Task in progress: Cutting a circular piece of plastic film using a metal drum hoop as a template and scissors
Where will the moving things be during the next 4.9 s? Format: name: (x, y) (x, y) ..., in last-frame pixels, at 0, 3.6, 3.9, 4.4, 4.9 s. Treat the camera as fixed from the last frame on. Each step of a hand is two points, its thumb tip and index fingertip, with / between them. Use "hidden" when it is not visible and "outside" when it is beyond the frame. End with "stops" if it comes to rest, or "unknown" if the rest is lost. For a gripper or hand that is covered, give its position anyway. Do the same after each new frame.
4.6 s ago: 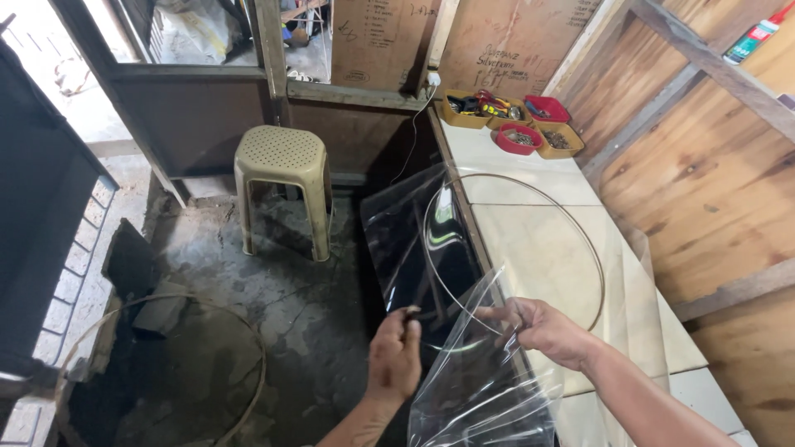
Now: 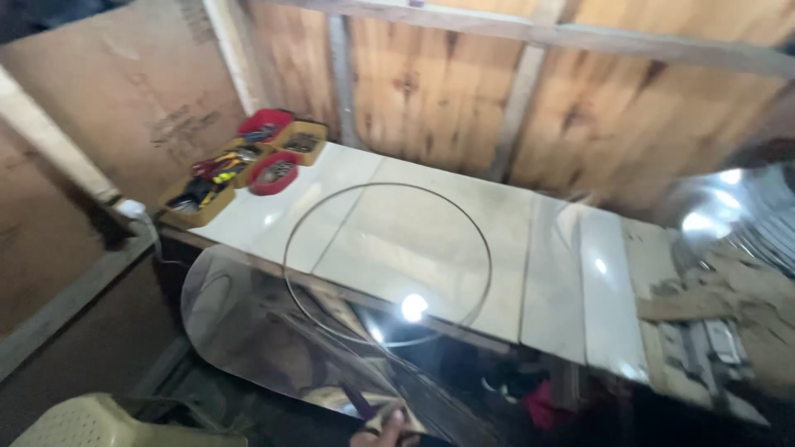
clear plastic film sheet: hidden (489, 301) (424, 326) (423, 314) (431, 295)

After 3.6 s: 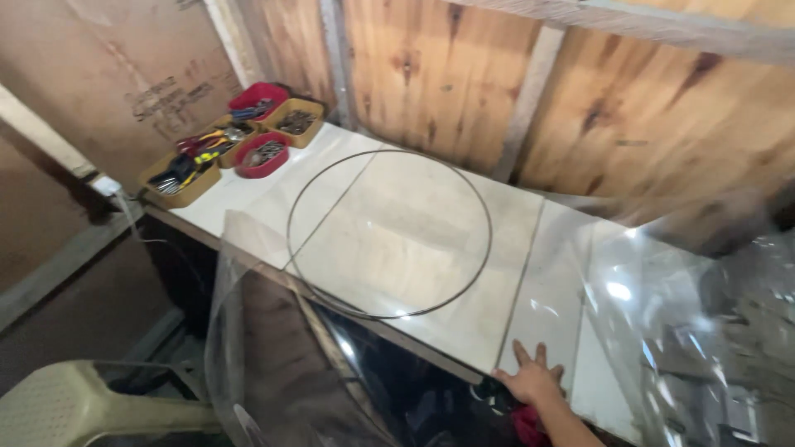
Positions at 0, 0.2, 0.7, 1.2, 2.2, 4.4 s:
clear plastic film sheet: (472, 323) (400, 339) (401, 326) (410, 308) (414, 291) (439, 292)
scissors with dark red handles: hidden hidden hidden (278, 372) (321, 267) (198, 137)
right hand: (495, 366)/(518, 340) (496, 366)/(519, 338) (499, 362)/(521, 338) (498, 363)/(528, 339) (488, 350)/(537, 341) (495, 364)/(515, 337)

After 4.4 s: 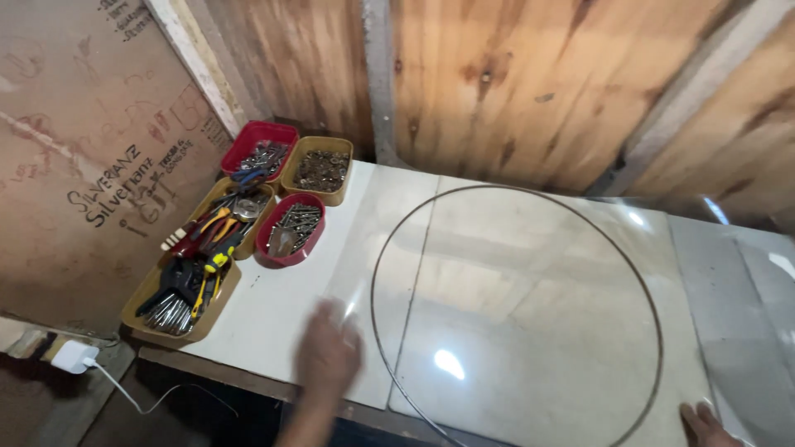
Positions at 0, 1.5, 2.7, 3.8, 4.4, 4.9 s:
clear plastic film sheet: (547, 348) (573, 442) (543, 446) outside outside outside
left hand: (350, 317)/(330, 302) outside outside outside outside outside
right hand: (671, 444)/(679, 398) outside/(688, 400) outside/(685, 401) outside/(681, 398) outside/(695, 415) outside/(702, 417)

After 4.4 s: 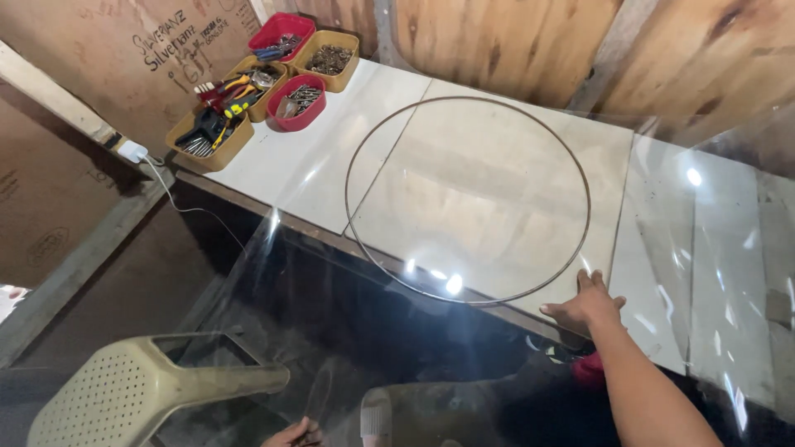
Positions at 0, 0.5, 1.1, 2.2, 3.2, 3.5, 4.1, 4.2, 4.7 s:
clear plastic film sheet: (478, 292) (479, 289) (476, 288) (469, 291) (479, 274) (487, 261) (480, 241) (479, 240) (481, 247)
left hand: (311, 412)/(306, 429) (314, 411)/(310, 426) (268, 388)/(283, 395) (212, 365)/(214, 365) (202, 345)/(181, 360) (233, 318)/(188, 289) (336, 219)/(322, 198) (336, 212)/(320, 196) (336, 222)/(318, 204)

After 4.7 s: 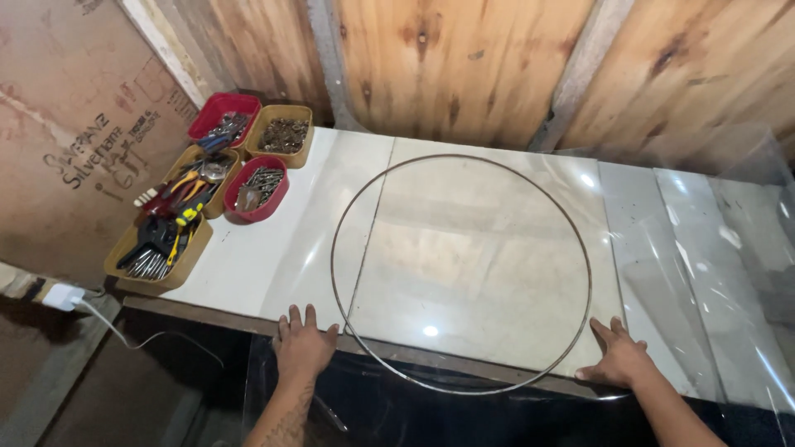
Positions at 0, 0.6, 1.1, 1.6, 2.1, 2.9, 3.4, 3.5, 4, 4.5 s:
clear plastic film sheet: (497, 317) (499, 307) (497, 306) (497, 304) (494, 300) (481, 280) (473, 281) (474, 275) (466, 251) (468, 247)
thin metal drum hoop: (461, 273) (461, 273) (461, 273) (461, 273) (461, 273) (448, 265) (449, 266) (449, 264) (448, 260) (442, 255)
left hand: (336, 326)/(309, 307) (339, 322)/(309, 302) (330, 333)/(310, 293) (333, 314)/(302, 284) (334, 313)/(304, 272) (333, 296)/(307, 270) (330, 286)/(307, 272) (330, 291)/(308, 277) (335, 259)/(317, 232) (314, 235)/(323, 219)
right hand: (575, 377)/(593, 317) (571, 368)/(593, 317) (571, 371)/(593, 317) (570, 361)/(595, 318) (567, 359)/(596, 317) (543, 352)/(574, 311) (547, 355)/(574, 312) (549, 354)/(568, 303) (557, 346)/(583, 306) (543, 296)/(580, 269)

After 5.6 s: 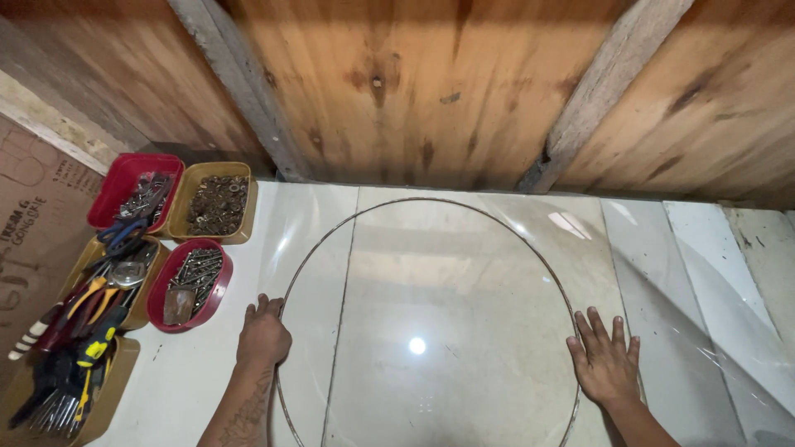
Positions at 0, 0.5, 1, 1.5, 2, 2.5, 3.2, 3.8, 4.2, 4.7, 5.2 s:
clear plastic film sheet: (466, 329) (463, 331) (457, 332) (458, 328) (458, 332) (457, 331) (454, 338) (448, 334) (448, 345) (443, 347) (444, 355)
left hand: (270, 329)/(279, 299) (270, 327)/(280, 297) (268, 329)/(281, 301) (274, 321)/(275, 298) (264, 325)/(272, 298) (264, 325)/(272, 295) (262, 326)/(269, 297) (263, 322)/(268, 293) (259, 329)/(270, 302) (266, 371)/(261, 353) (245, 392)/(260, 354)
right hand: (571, 338)/(579, 313) (570, 338)/(579, 313) (569, 340)/(576, 314) (568, 338)/(577, 314) (573, 342)/(578, 316) (566, 345)/(576, 319) (555, 363)/(563, 328) (564, 387)/(558, 322) (569, 387)/(562, 321) (567, 385)/(562, 318) (565, 382)/(560, 318)

